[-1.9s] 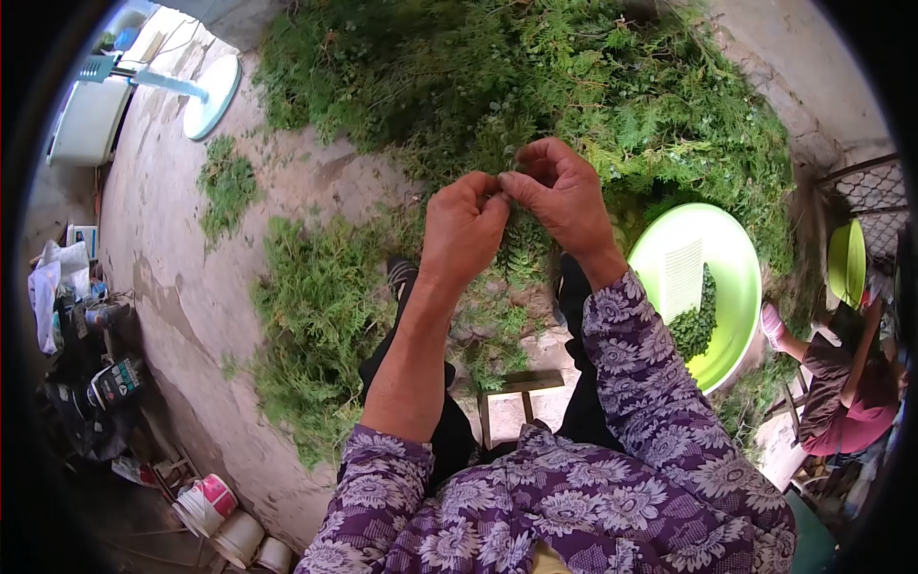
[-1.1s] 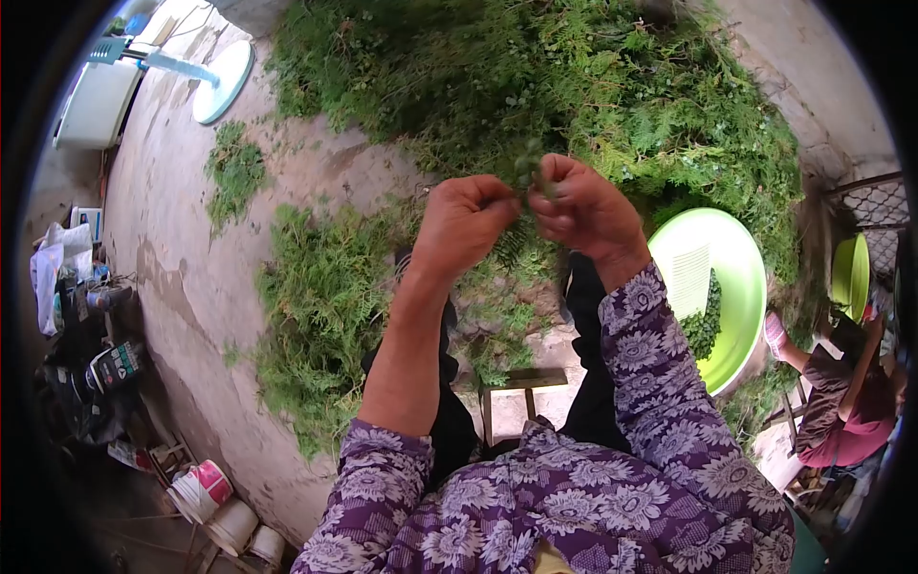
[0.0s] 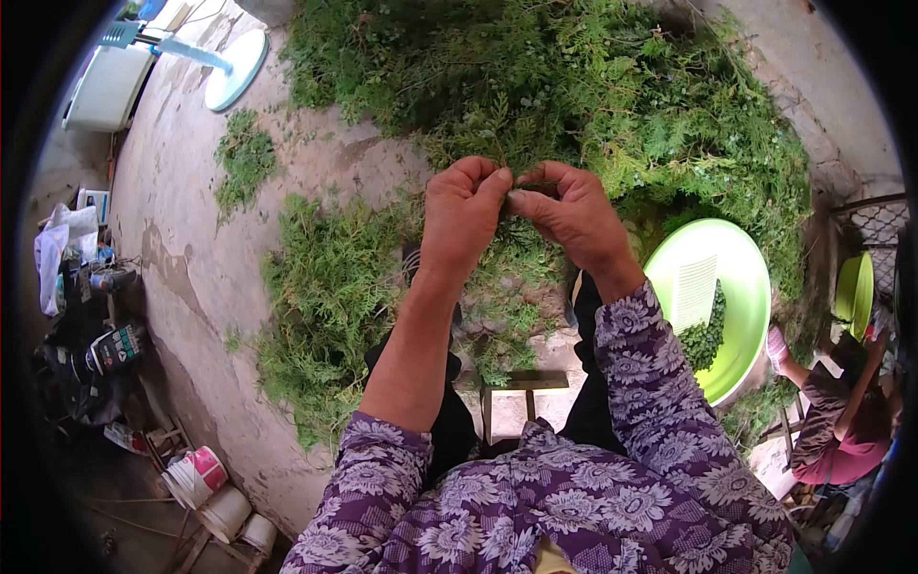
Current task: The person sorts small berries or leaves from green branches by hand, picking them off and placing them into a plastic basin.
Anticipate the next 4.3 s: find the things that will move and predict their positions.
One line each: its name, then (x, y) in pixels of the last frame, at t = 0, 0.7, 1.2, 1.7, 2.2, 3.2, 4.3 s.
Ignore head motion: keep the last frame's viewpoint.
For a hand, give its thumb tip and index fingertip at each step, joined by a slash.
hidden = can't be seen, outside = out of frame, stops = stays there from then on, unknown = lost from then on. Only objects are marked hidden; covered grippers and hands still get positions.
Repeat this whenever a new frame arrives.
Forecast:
green cypress sprig: (509, 179) (523, 196) (533, 212) (533, 227) (530, 239) (525, 243) (513, 247)
left hand: (504, 169)/(507, 180) (507, 182)/(502, 185) (519, 197)/(516, 198) (527, 219)/(518, 210) (537, 217)/(537, 204) (528, 197)/(516, 194) (525, 209)/(530, 211)
right hand: (518, 196)/(516, 188) (578, 156)/(554, 152) (542, 169)/(539, 149) (534, 183)/(543, 168) (545, 183)/(540, 177) (515, 210)/(523, 208) (539, 180)/(537, 175)

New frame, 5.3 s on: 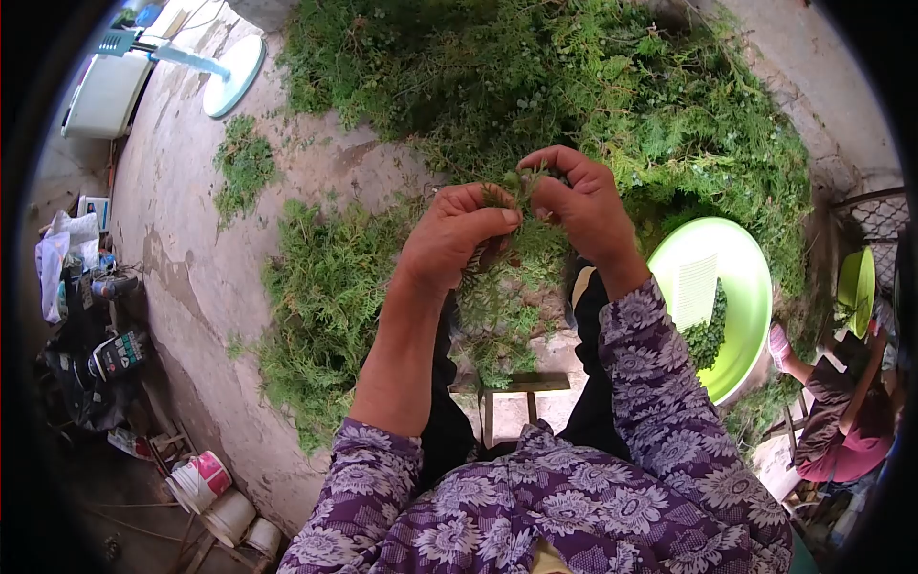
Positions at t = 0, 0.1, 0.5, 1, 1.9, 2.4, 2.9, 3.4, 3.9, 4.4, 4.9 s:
green cypress sprig: (519, 237) (521, 236) (503, 277) (509, 267) hidden hidden hidden hidden hidden hidden hidden
handful of green berries: hidden hidden (592, 188) (596, 178) (603, 163) (566, 165) hidden hidden hidden hidden hidden
left hand: (514, 213)/(517, 213) (515, 217)/(518, 216) (523, 231)/(521, 240) (506, 221)/(496, 225) (439, 223)/(438, 220) (268, 226)/(259, 228) (276, 204)/(276, 213) (521, 243)/(520, 237) (481, 246)/(473, 239) (483, 256)/(473, 246) (502, 279)/(500, 267)
right hand: (533, 182)/(523, 168) (549, 166)/(538, 157) (582, 153)/(570, 146) (519, 200)/(518, 182) (590, 131)/(580, 133) (560, 132)/(557, 138) (696, 259)/(699, 262) (531, 223)/(535, 224) (495, 263)/(499, 255) (486, 266)/(494, 265) (502, 271)/(501, 268)

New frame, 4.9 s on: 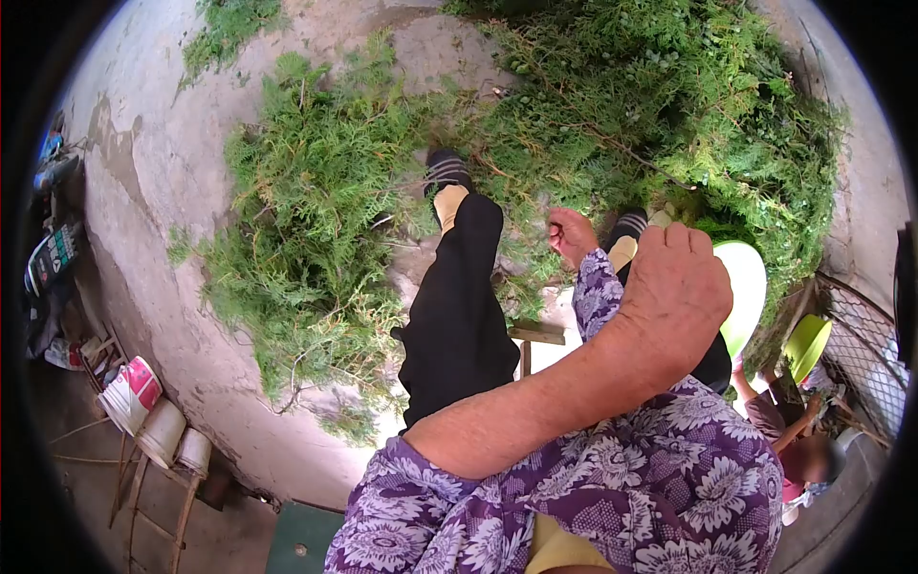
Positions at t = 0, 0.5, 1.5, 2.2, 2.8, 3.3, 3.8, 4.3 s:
leafy cypress branch: hidden hidden hidden hidden hidden (681, 288) (759, 232) (804, 206)
left hand: (689, 297)/(690, 281) (681, 223)/(675, 183) (702, 302)/(696, 304) (659, 291)/(658, 279) (661, 275)/(660, 257) (681, 242)/(707, 212) (738, 222)/(750, 214) (778, 256)/(780, 253)
right hand: (552, 213)/(551, 208) (643, 169)/(632, 151) (695, 172)/(691, 163) (545, 208)/(561, 202) (582, 197)/(587, 199) (689, 236)/(689, 236) (792, 224)/(783, 225) (825, 234)/(812, 213)

